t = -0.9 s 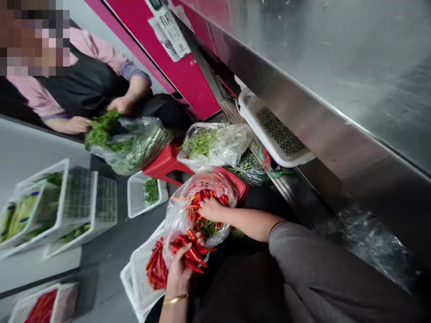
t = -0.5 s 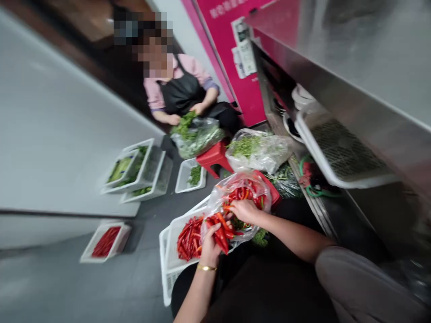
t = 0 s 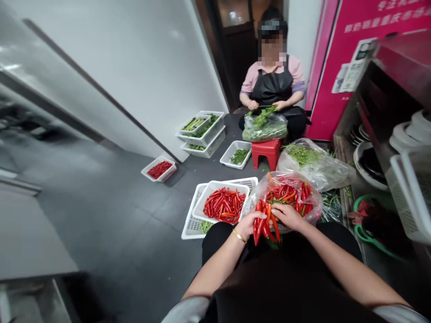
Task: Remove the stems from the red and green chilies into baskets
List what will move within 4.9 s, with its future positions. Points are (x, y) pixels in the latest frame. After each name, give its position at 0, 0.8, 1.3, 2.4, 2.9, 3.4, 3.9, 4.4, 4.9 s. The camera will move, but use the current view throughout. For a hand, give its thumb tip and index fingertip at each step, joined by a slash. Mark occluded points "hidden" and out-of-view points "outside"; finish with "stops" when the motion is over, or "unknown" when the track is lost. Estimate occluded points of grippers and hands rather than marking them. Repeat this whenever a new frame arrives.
bunch of red chilies: (264, 224) (241, 207) hidden hidden hidden hidden hidden hidden hidden
left hand: (264, 217)/(270, 209) (243, 199)/(245, 196) (223, 188)/(221, 184) (278, 206)/(277, 205) (271, 208)/(270, 210) (264, 205)/(266, 208) (261, 200)/(263, 201) (262, 201)/(265, 199) (260, 195)/(263, 194)
right hand: (272, 208)/(268, 210) (279, 193)/(286, 196) (280, 196)/(281, 194) (271, 197)/(275, 199) (266, 193)/(271, 201) (271, 189)/(271, 189) (269, 196)/(269, 193) (266, 205)/(269, 206) (273, 197)/(279, 198)

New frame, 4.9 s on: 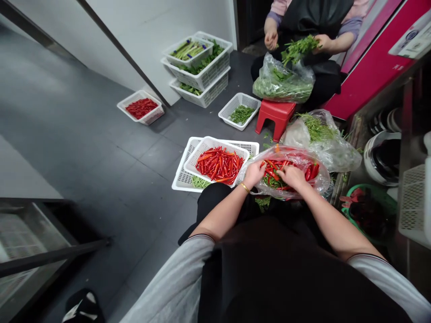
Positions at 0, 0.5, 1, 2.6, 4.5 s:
bunch of red chilies: hidden hidden (261, 166) (264, 171) (267, 181)
left hand: (266, 166)/(267, 166) (275, 172)/(278, 168) (271, 167)/(265, 170) (275, 174)/(271, 174) (279, 182)/(277, 173)
right hand: (278, 171)/(283, 173) (277, 172)/(284, 177) (264, 176)/(268, 173) (279, 177)/(284, 176) (289, 183)/(286, 184)

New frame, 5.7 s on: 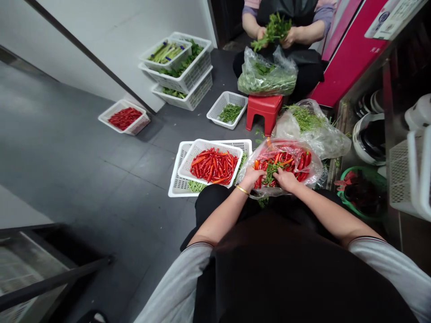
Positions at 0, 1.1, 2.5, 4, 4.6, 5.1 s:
bunch of red chilies: (259, 174) (264, 179) (263, 169) (264, 174) (273, 171) (194, 160)
left hand: (270, 174)/(265, 168) (273, 175)/(270, 172) (269, 165)/(266, 162) (271, 170)/(268, 165) (281, 174)/(281, 165) (203, 151)/(200, 153)
right hand: (277, 176)/(275, 174) (269, 191)/(271, 191) (267, 157)/(270, 159) (285, 160)/(283, 161) (292, 163)/(291, 169) (276, 167)/(278, 169)

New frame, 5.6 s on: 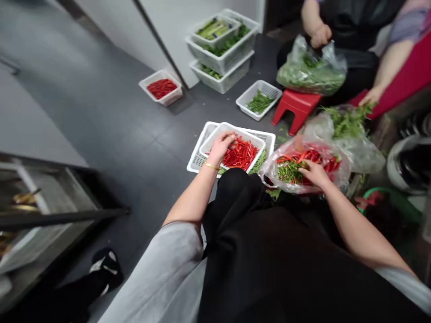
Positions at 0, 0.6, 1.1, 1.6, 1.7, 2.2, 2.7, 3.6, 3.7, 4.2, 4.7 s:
bunch of red chilies: hidden hidden hidden hidden hidden hidden hidden hidden hidden (282, 145) (294, 163)
clear plastic bag of chilies: (306, 167) (309, 169) (317, 165) (318, 170) (317, 172) (317, 174) (320, 177) (320, 177) (320, 177) (308, 171) (310, 172)
left hand: (237, 136)/(239, 136) (281, 152)/(281, 154) (294, 135)/(293, 141) (302, 148)/(295, 142) (308, 160)/(300, 142) (298, 188)/(291, 186) (321, 173)/(325, 171) (316, 172)/(326, 169) (316, 175)/(321, 171) (285, 147)/(284, 147) (297, 167)/(296, 164)
right hand: (299, 170)/(299, 164) (350, 170)/(346, 173) (382, 166)/(375, 167) (330, 181)/(324, 169) (325, 174)/(317, 168) (315, 175)/(314, 176) (331, 173)/(322, 175) (336, 165)/(330, 178) (341, 164)/(327, 178) (313, 171)/(315, 175) (299, 163)/(302, 168)

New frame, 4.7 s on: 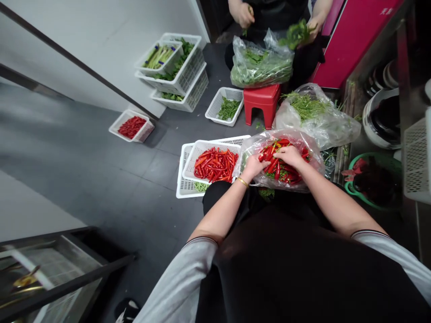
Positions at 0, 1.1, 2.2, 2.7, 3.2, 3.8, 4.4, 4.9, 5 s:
bunch of red chilies: (264, 159) (253, 161) (248, 168) (252, 172) (256, 167) (258, 169) (268, 170) (277, 168) (280, 171)
left hand: (267, 161)/(266, 159) (263, 151)/(262, 151) (262, 159)/(257, 160) (263, 165)/(260, 164) (268, 163)/(266, 158) (268, 163)/(266, 158) (277, 165)/(275, 160) (283, 165)/(282, 159) (284, 167)/(286, 160)
right hand: (271, 156)/(275, 160) (269, 167)/(268, 167) (270, 161)/(270, 160) (278, 154)/(275, 149) (275, 143)/(276, 147) (280, 143)/(286, 144) (274, 152)/(277, 156) (283, 151)/(281, 157) (290, 151)/(286, 159)

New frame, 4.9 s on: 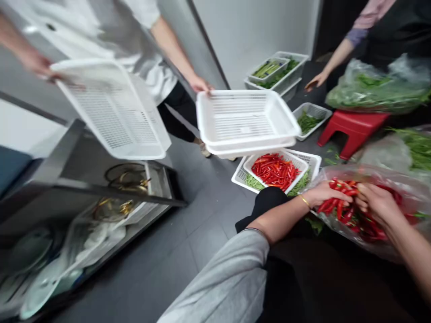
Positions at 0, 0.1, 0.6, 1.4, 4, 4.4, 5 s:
bunch of red chilies: (339, 199) (343, 204) (307, 186) (326, 198) hidden hidden hidden
empty white plastic basket: (246, 119) (246, 119) (246, 119) (246, 119) hidden (206, 280) hidden
left hand: (349, 199)/(349, 193) (352, 202)/(355, 196) (317, 180)/(315, 174) (340, 198)/(334, 190) unknown
right hand: (353, 184)/(343, 189) (362, 188)/(350, 194) (326, 173)/(329, 176) (347, 180)/(351, 182) (286, 174)/(286, 172) (338, 193)/(339, 189) (348, 200)/(341, 192)

